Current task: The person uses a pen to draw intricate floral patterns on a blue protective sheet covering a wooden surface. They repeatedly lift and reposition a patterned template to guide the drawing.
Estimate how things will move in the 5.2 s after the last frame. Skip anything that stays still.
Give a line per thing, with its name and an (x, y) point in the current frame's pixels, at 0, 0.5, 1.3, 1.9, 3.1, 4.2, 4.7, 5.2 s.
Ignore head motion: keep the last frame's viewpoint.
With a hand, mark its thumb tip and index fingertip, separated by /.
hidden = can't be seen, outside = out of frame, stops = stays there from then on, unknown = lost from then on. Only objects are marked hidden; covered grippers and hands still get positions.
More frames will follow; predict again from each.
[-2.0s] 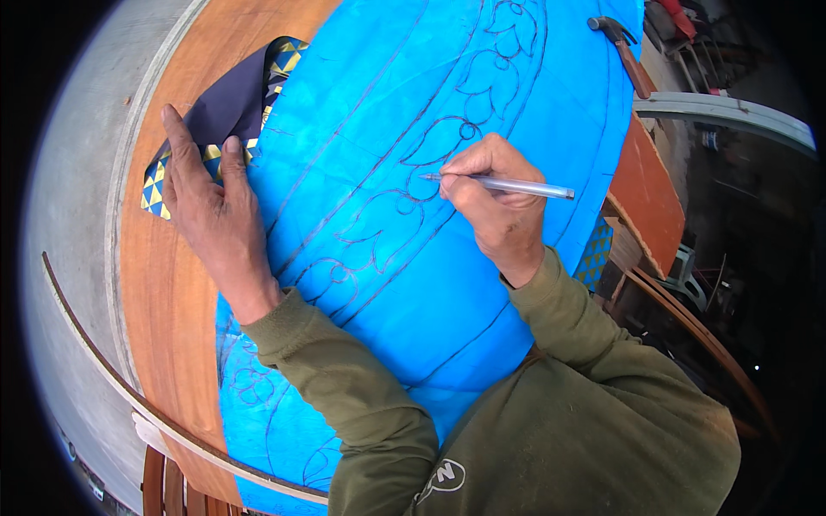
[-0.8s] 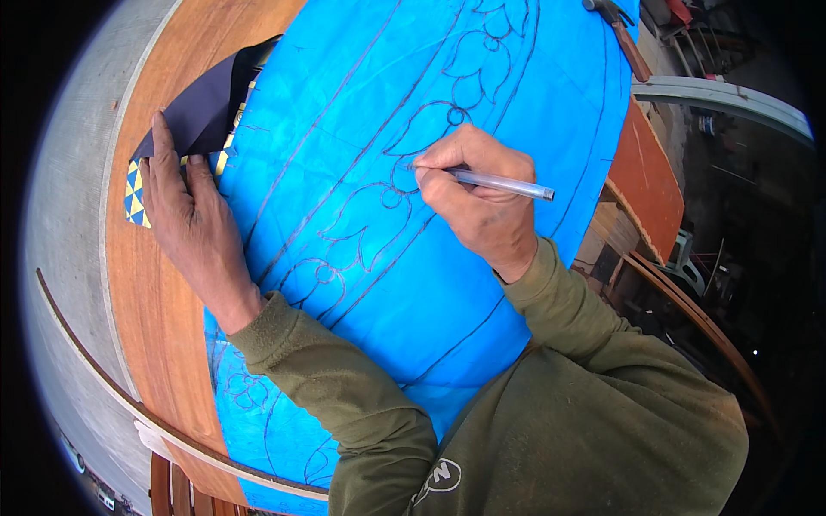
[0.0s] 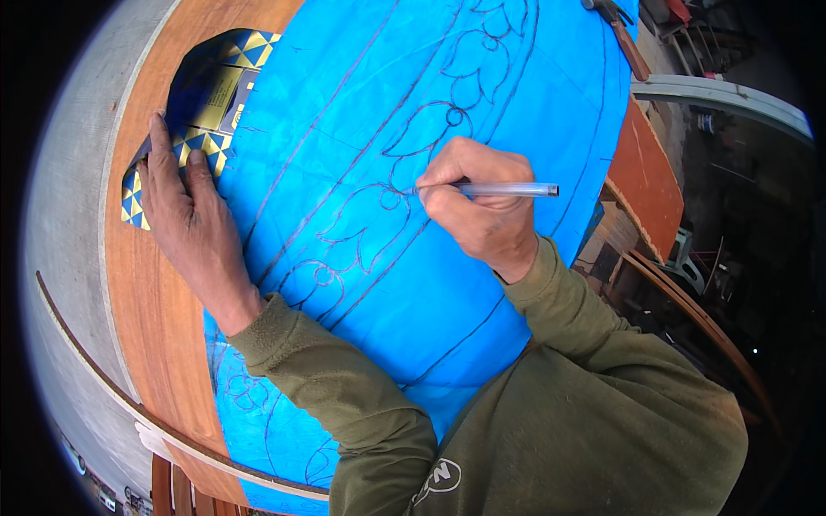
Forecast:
clear ballpoint pen: (484, 190) (479, 205) (502, 199) (512, 150) (488, 145) (456, 157) (460, 153) (450, 160)
yellow-blue patterned carbon paper with dark back: (206, 119) (206, 116) (202, 112) (177, 163) (179, 146) stops
left hand: (194, 150)/(164, 114) (192, 148)/(164, 112) (193, 147)/(162, 118) (131, 202)/(79, 201) (278, 168)/(247, 159) (248, 163)/(239, 157) stops
right hand: (431, 190)/(435, 195) (432, 200)/(432, 200) (451, 179)/(454, 183) (462, 133)/(470, 124) (437, 167)/(438, 168) (405, 178)/(431, 183) (410, 170)/(429, 179) (402, 182)/(409, 187)

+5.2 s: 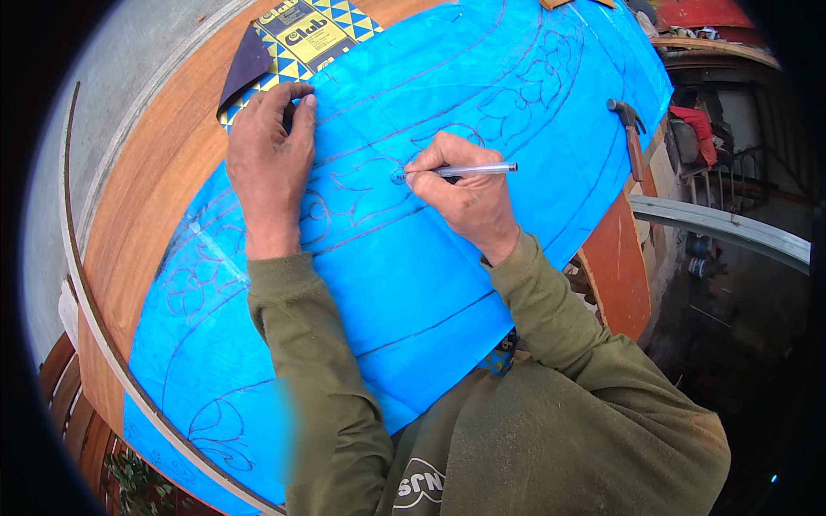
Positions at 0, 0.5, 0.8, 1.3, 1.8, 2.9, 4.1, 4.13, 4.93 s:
clear ballpoint pen: (458, 172) (470, 169) (471, 171) (478, 139) (480, 146) (408, 105) (370, 125) (370, 125) (381, 126)
left hand: (312, 99)/(306, 90) (311, 99)/(306, 92) (311, 98)/(306, 87) (274, 85)/(272, 69) (165, 138)/(178, 136) (271, 182)/(263, 177) (265, 176)/(255, 171) stops
right hand: (415, 173)/(419, 179) (425, 167)/(431, 173) (426, 168)/(433, 175) (441, 131)/(442, 134) (444, 140)/(448, 140) (381, 134)/(380, 135) (348, 158)/(348, 160) (347, 158)/(347, 159) (361, 167)/(376, 158)

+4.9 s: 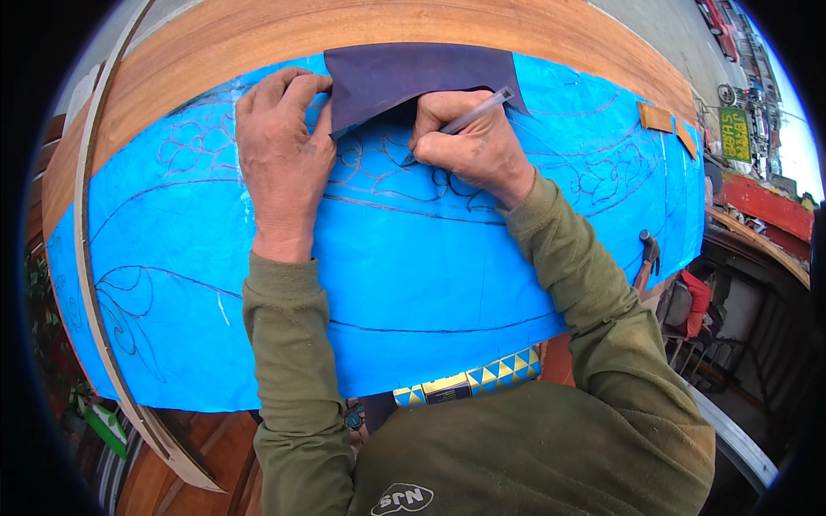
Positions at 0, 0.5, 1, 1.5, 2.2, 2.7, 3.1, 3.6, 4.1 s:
clear ballpoint pen: (458, 125) (463, 123) (450, 97) (448, 102) (456, 109) (481, 100) (488, 124) (502, 129) (500, 133)
left hand: (329, 101)/(326, 80) (359, 97)/(345, 49) (366, 112)/(365, 101) stops
right hand: (417, 147)/(434, 150) (423, 144)/(436, 148) (412, 117)/(415, 120) (411, 126)/(411, 127) (422, 131)/(419, 130) (446, 124)/(446, 128) (449, 141)/(448, 139) (468, 147)/(472, 149) (471, 156)/(475, 158)

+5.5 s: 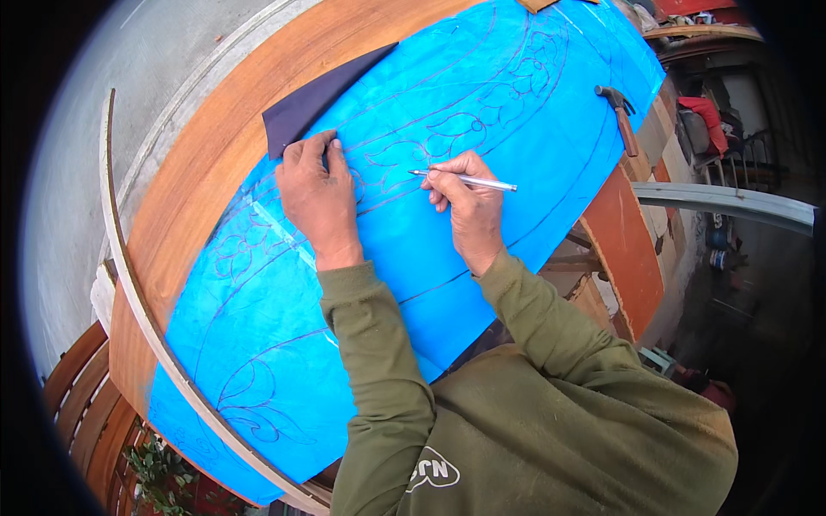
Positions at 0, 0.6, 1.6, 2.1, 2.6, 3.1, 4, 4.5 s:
clear ballpoint pen: (465, 179) (452, 187) (436, 198) (452, 204) (442, 208) stops
right hand: (434, 173)/(437, 177) (421, 175)/(423, 179) (404, 190)/(410, 195) (419, 193)/(421, 200) (409, 201)/(411, 203) stops

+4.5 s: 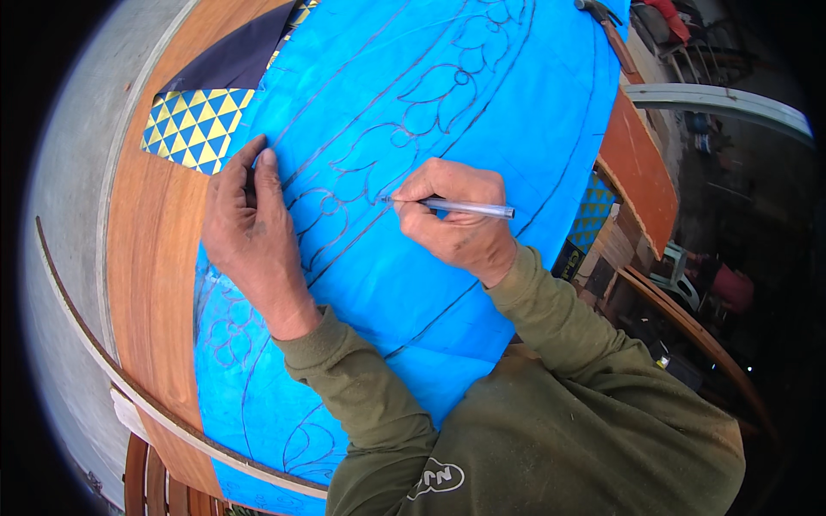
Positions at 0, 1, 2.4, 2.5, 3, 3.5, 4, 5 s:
clear ballpoint pen: (448, 205) (482, 172) (491, 169) (490, 162) (418, 178) (409, 176) (414, 178) (412, 186)
left hand: (266, 155)/(256, 143) (259, 155)/(237, 137) (254, 153)/(218, 133) (248, 156)/(223, 139) (251, 166)/(233, 149) (247, 163)/(230, 150) (245, 163)/(232, 151) (245, 174)/(229, 162)
right hand: (406, 198)/(411, 200) (437, 152)/(444, 155) (446, 154)/(451, 159) (451, 147)/(454, 149) (369, 188)/(378, 191) (365, 186)/(371, 188) (368, 180)/(373, 183) (367, 192)/(375, 192)

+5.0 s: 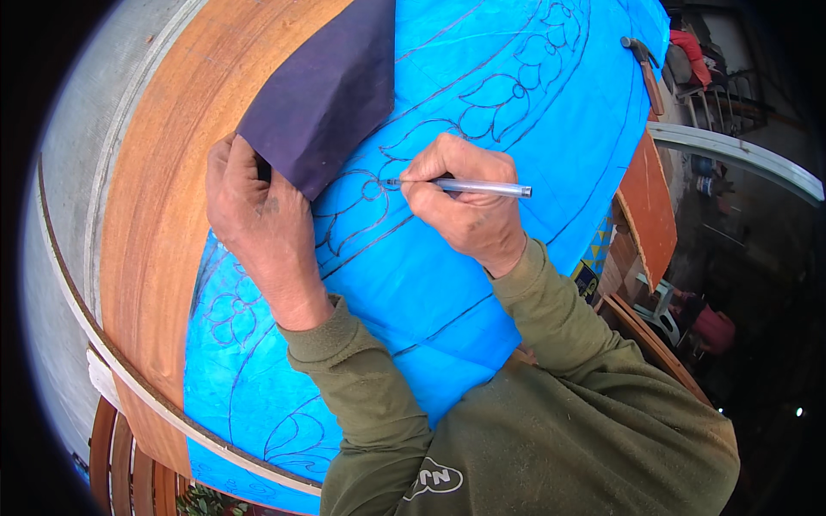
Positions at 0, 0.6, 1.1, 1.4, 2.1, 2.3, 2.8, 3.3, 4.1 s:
clear ballpoint pen: (458, 186) (479, 192) (497, 150) (490, 138) (474, 132) (476, 132) (487, 147) (472, 154) (477, 144)
yellow-blue patterned carbon paper with dark back: (325, 93) (325, 93) (325, 93) (311, 62) (323, 73) (307, 61) (264, 46) (273, 47) (268, 34)
left hand: (284, 139)/(268, 123) (282, 127)/(271, 117) (252, 138)/(238, 119) (258, 140)/(221, 111) (254, 133)/(241, 107) (238, 103)/(216, 91) (236, 96)/(224, 83) (199, 95)/(193, 88) (225, 75)/(176, 60)
right hand: (411, 184)/(420, 185) (431, 180)/(446, 191) (456, 139)/(460, 138) (450, 124)/(451, 117) (424, 128)/(428, 121) (425, 126)/(430, 123) (442, 137)/(446, 129) (430, 150)/(430, 145) (437, 141)/(437, 131)

